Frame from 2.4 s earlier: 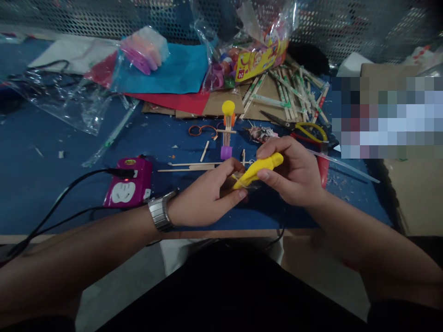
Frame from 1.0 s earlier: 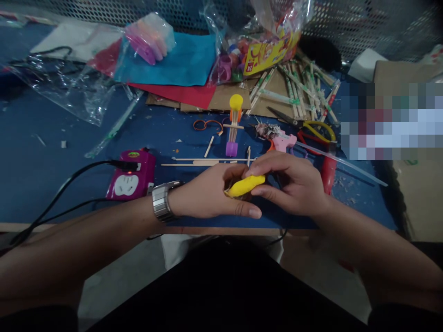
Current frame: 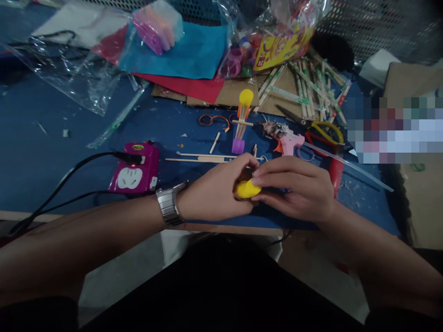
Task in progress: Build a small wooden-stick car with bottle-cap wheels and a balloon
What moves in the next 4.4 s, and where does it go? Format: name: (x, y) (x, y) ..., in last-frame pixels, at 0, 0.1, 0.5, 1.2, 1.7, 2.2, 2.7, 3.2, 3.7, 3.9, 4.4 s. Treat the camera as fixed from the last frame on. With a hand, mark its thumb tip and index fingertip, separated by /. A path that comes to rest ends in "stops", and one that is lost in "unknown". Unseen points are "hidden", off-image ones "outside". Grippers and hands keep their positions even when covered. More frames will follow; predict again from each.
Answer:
lump of yellow clay: (248, 189) (250, 191) (252, 197) (271, 184) (286, 154) (285, 167) (276, 170) (278, 176) (276, 179) (275, 181) (293, 176)
small clear packet of yellow clay: (237, 191) (238, 192) (237, 193) (237, 196) (243, 190) (238, 180) (240, 184) (241, 185) (241, 186) (240, 188) (243, 180)
left hand: (255, 202)/(261, 177) (254, 202)/(260, 180) (258, 198)/(256, 202) (271, 209)/(257, 201) (275, 222)/(261, 201) (270, 213)/(259, 181) (271, 216)/(264, 169) (272, 219)/(261, 168) (273, 218)/(265, 169) (273, 217)/(263, 167) (266, 182)/(266, 165)
right hand: (252, 201)/(251, 185) (250, 201)/(243, 183) (252, 203)/(240, 194) (275, 189)/(256, 174) (292, 138)/(285, 133) (277, 154)/(271, 139) (252, 194)/(242, 175) (249, 194)/(241, 185) (247, 199)/(243, 188) (246, 199)/(241, 192) (260, 191)/(263, 162)

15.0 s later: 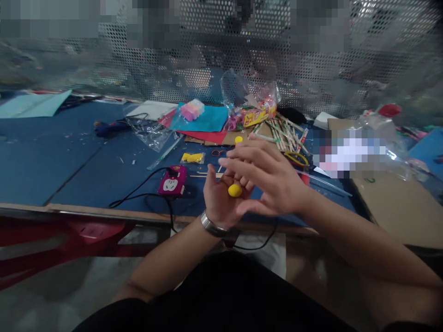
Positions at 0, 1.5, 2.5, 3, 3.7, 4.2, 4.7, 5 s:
lump of yellow clay: (235, 190) (257, 157) (239, 188) (238, 193) (245, 181) (242, 181) stops
wooden-stick model with purple, orange and yellow clay: (238, 144) (234, 156) (223, 167) (224, 182) (228, 176) (225, 181) stops
left hand: (215, 160)/(247, 154) (237, 153)/(236, 155) (238, 169)/(234, 172) (238, 161)/(232, 155) (236, 178)/(240, 179) (236, 178)/(245, 174) (237, 182)/(239, 180) (238, 181)/(240, 180)
right hand: (234, 219)/(217, 168) (255, 159)/(251, 156) (236, 197)/(232, 186) (238, 201)/(233, 194) (243, 189)/(241, 181) (237, 190)/(245, 180) stops

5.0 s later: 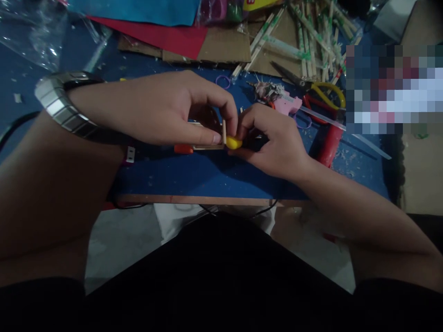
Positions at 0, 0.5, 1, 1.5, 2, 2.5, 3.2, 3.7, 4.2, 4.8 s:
left hand: (228, 141)/(233, 138) (230, 135)/(233, 129) (229, 137)/(234, 132) (227, 136)/(232, 125) (228, 137)/(222, 128) (228, 132)/(217, 131) (227, 130)/(218, 134) (226, 130)/(211, 136) (225, 123)/(215, 136) (231, 121)/(217, 140)
right hand: (225, 153)/(239, 141) (227, 153)/(240, 139) (224, 152)/(237, 138) (225, 155)/(234, 133) (227, 153)/(229, 136) (224, 154)/(228, 138) (224, 150)/(229, 141) (225, 153)/(229, 141) (227, 154)/(228, 137) (229, 153)/(230, 137)

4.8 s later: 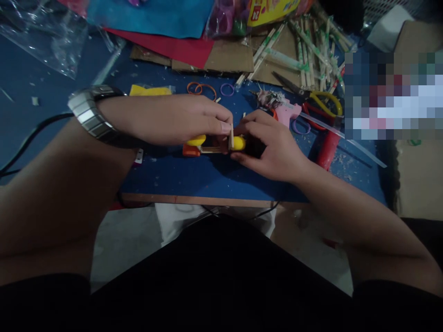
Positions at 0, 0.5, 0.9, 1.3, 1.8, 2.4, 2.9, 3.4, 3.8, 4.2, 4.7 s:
left hand: (236, 126)/(221, 144) (240, 98)/(224, 147) (238, 98)/(225, 146) (241, 99)/(224, 147) (241, 100)/(225, 146) (239, 103)/(227, 145) (240, 107)/(226, 145) (240, 106)/(225, 146) (235, 109)/(225, 146) (241, 111)/(224, 146) (240, 109)/(223, 145)
right hand: (232, 156)/(234, 141) (239, 125)/(257, 131) (227, 141)/(261, 144) (226, 143)/(260, 143) (234, 141)/(260, 141) (229, 146)/(258, 148) (234, 146)/(254, 148) (226, 146)/(255, 148) (225, 146)/(254, 150) (223, 144)/(253, 148) (233, 156)/(244, 134)

